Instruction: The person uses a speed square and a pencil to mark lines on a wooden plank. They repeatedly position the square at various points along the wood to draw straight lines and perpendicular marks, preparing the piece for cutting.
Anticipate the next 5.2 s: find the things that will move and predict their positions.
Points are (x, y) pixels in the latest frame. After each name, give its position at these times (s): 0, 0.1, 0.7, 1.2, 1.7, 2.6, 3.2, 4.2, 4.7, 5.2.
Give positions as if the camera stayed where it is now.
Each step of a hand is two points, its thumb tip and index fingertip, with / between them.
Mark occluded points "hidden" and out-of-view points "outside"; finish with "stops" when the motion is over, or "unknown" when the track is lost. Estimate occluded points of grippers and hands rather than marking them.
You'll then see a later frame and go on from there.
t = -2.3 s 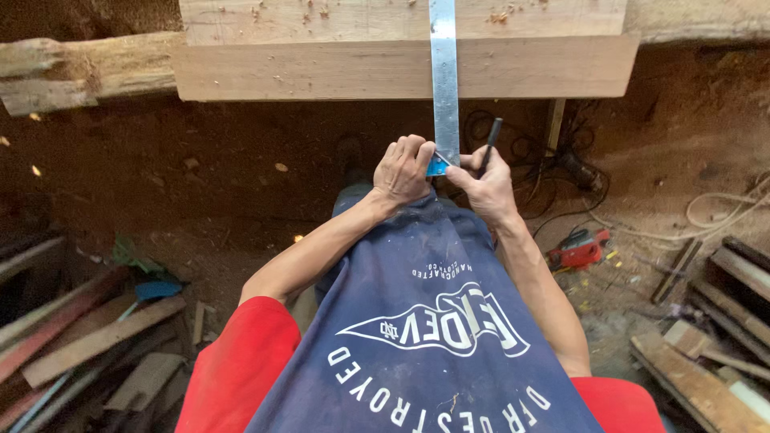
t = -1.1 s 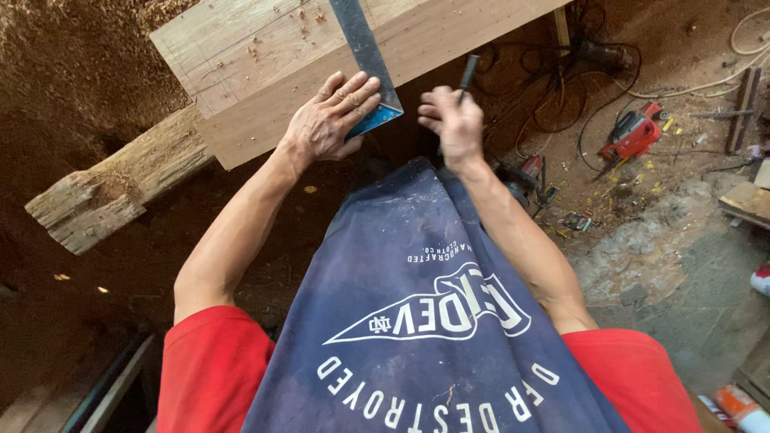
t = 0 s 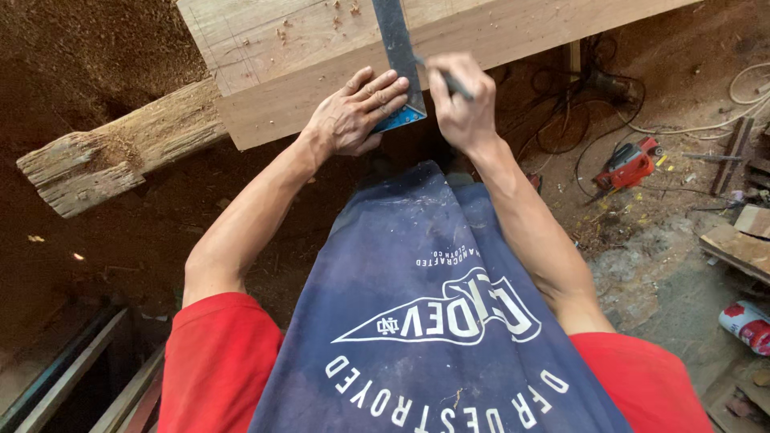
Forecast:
steel try square with blue handle: (399, 51) (398, 50) (406, 52) (405, 49) (405, 47) (447, 32) (447, 22) (452, 23) (451, 23) (450, 15)
dark pencil: (448, 79) (456, 109) (495, 120) (489, 102) (461, 91) (544, 118) (530, 58) (555, 94) (549, 74) (510, 26)
left hand: (378, 134)/(404, 93) (379, 133)/(405, 92) (388, 133)/(410, 93) (391, 133)/(413, 93) (387, 134)/(412, 94) (424, 122)/(454, 79) (424, 120)/(454, 77) (430, 120)/(458, 76) stops
right hand: (436, 72)/(434, 67) (444, 102)/(440, 101) (488, 114)/(481, 110) (479, 95)/(474, 87) (449, 82)/(445, 76) (534, 108)/(526, 110) (519, 50)/(516, 42) (544, 84)/(536, 85) (536, 65)/(530, 60) (498, 19)/(499, 7)

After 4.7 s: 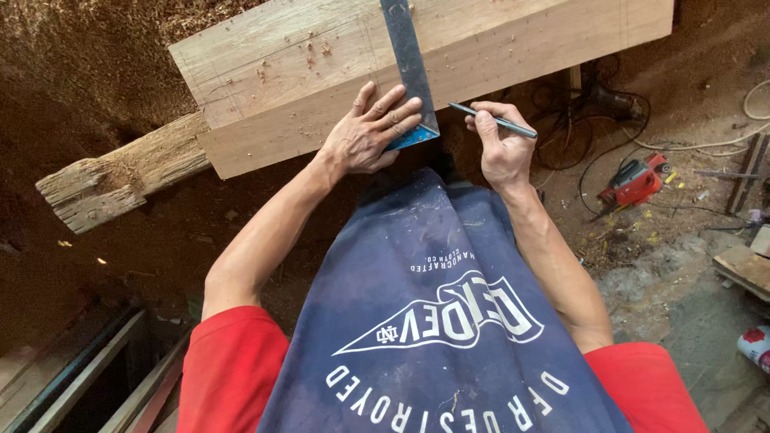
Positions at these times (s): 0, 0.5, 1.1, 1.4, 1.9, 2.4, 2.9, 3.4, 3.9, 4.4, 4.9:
steel try square with blue handle: (410, 66) (408, 59) (378, 90) (300, 130) (279, 106) (252, 117) (236, 149) (273, 187) (265, 174) stops
dark pencil: (493, 119) (449, 78) (525, 108) (493, 116) (410, 115) (323, 127) (290, 167) (272, 159) (269, 149) (267, 149) (260, 157)
left hand: (399, 154)/(421, 115) (395, 156)/(420, 112) (372, 161)/(369, 150) (308, 197)/(314, 193) (320, 153)/(324, 153) (289, 156)/(296, 156) (289, 187)/(286, 190) (304, 187)/(278, 200) (295, 153)/(263, 176) (290, 149)/(261, 175) (291, 148)/(262, 174)
right hand: (480, 111)/(476, 106) (437, 72)/(437, 61) (509, 107)/(503, 105) (476, 117)/(471, 118) (394, 119)/(395, 115) (310, 131)/(317, 126) (292, 188)/(295, 173) (279, 164)/(278, 165) (271, 149)/(278, 152) (270, 148)/(276, 151) (265, 157)/(270, 159)

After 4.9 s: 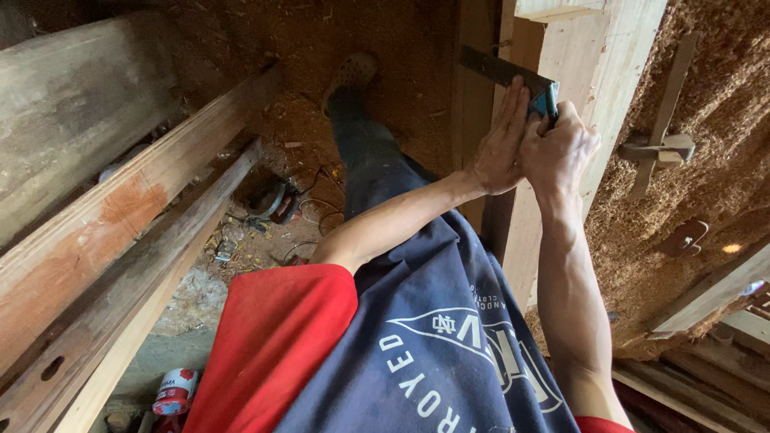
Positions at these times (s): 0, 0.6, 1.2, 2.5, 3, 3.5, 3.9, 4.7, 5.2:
steel try square with blue handle: (510, 73) (508, 73) (507, 73) (477, 72) (478, 71) (507, 75) (509, 71) (504, 67) (504, 67)
dark pencil: (551, 111) (550, 110) (548, 110) (472, 42) (472, 44) (566, 67) (563, 83) (556, 88) (612, 38)
left hand: (537, 145)/(521, 87) (537, 143)/(521, 88) (539, 142)/(521, 89) (546, 157)/(522, 87) (547, 156)/(522, 89) (549, 151)/(522, 86) (550, 147)/(521, 83) (552, 152)/(521, 81) (547, 148)/(522, 81)
right hand: (546, 113)/(545, 126) (549, 116)/(545, 124) (547, 112)/(546, 128) (488, 51)/(497, 40) (479, 54)/(493, 39) (543, 94)/(565, 90) (547, 113)/(559, 109) (544, 110)/(552, 108) (602, 41)/(595, 53)

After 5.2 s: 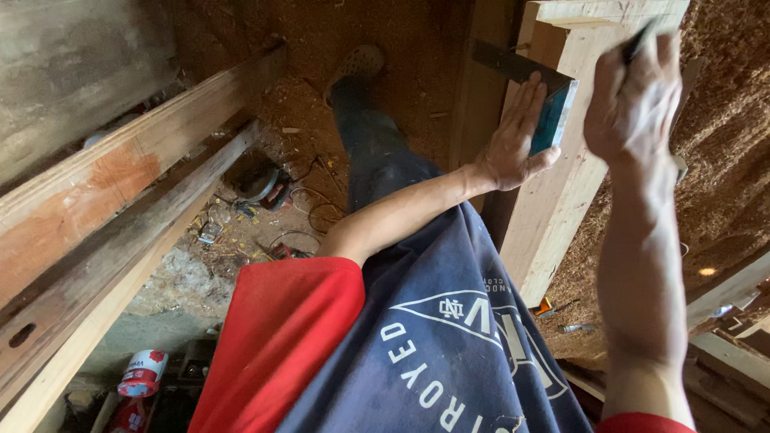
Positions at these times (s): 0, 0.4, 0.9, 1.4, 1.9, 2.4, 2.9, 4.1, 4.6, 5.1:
steel try square with blue handle: (522, 67) (505, 62) (511, 63) (516, 92) (628, 76) (606, 94) (609, 88) (615, 87) (611, 84) (613, 81)
dark pencil: (633, 48) (509, 28) (511, 13) (658, 111) (613, 202) (605, 196) (621, 176) (583, 87) (642, 140) (630, 137)
left hand: (557, 152)/(538, 83) (558, 149)/(541, 84) (558, 150)/(540, 82) (510, 119)/(504, 86) (530, 108)/(519, 100) (541, 117)/(525, 111) (544, 112)/(524, 115) (544, 111)/(522, 111) (547, 107)/(525, 109) (549, 105)/(525, 106)
right hand: (623, 51)/(615, 62) (514, 46)/(529, 37) (526, 38)/(542, 39) (662, 96)/(646, 116) (622, 195)/(616, 193) (612, 188)/(604, 188) (626, 169)/(619, 167) (598, 81)/(586, 85) (653, 130)/(642, 131) (642, 128)/(631, 128)

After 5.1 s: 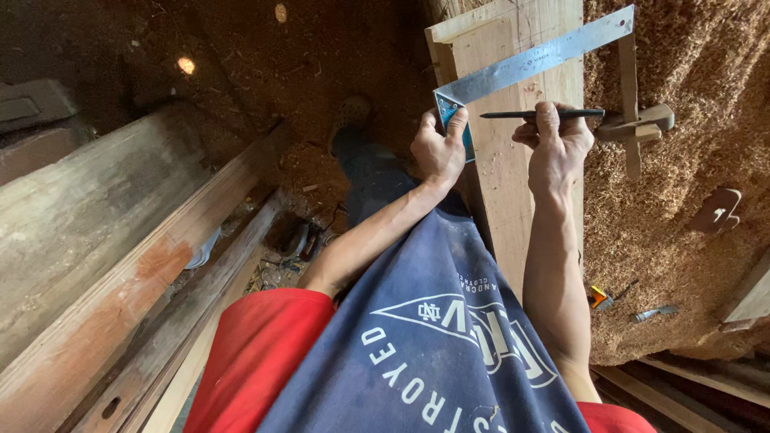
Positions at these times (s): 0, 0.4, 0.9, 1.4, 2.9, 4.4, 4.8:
steel try square with blue handle: (515, 69) (514, 68) (509, 72) (527, 75) (573, 372) (534, 228) (535, 228)
dark pencil: (543, 114) (530, 82) (575, 33) (542, 97) (529, 400) (473, 291) (481, 292)
left hand: (463, 109)/(450, 114) (465, 110)/(451, 112) (464, 111)/(448, 111) (469, 116)/(455, 110) (484, 252)/(545, 236) (466, 229)/(503, 241) (466, 229)/(504, 242)
right hand: (546, 103)/(543, 105) (533, 71)/(527, 76) (569, 22)/(565, 39) (523, 98)/(518, 96) (528, 380)/(537, 384) (490, 278)/(480, 280) (493, 277)/(483, 283)

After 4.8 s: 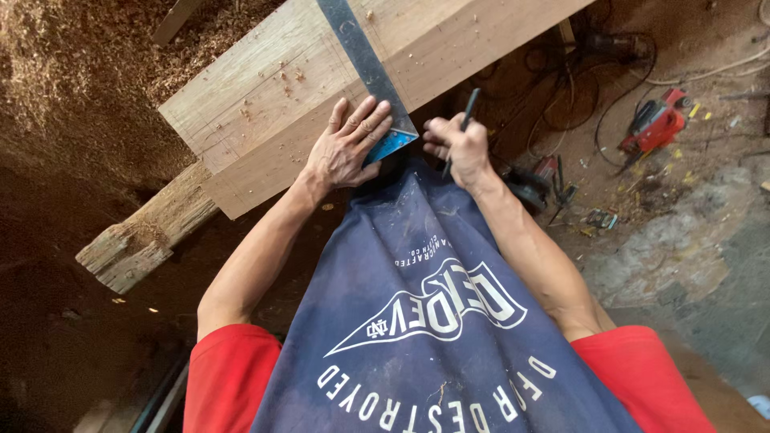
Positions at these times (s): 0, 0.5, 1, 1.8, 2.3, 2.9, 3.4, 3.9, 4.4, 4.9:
steel try square with blue handle: (371, 70) (336, 102) (305, 163) (305, 151) (305, 152) (305, 152) (306, 153) (298, 144) (361, 75) (373, 82)
dark pencil: (461, 132) (428, 137) (487, 77) (482, 85) (470, 65) (422, 49) (423, 47) (440, 25) (430, 108) (430, 106)
left hand: (379, 167)/(389, 116) (324, 163)/(318, 158) (273, 188)/(273, 194) (272, 170)/(271, 177) (273, 170)/(271, 178) (272, 170)/(272, 178) (272, 170)/(271, 178) (261, 169)/(261, 175) (399, 163)/(397, 132) (378, 167)/(390, 117)
right hand: (437, 121)/(449, 131) (389, 162)/(413, 160) (451, 82)/(471, 91) (492, 54)/(462, 75) (432, 78)/(432, 73) (395, 73)/(396, 69) (396, 71)/(397, 69) (405, 49)/(406, 51) (405, 146)/(431, 144) (394, 134)/(421, 139)

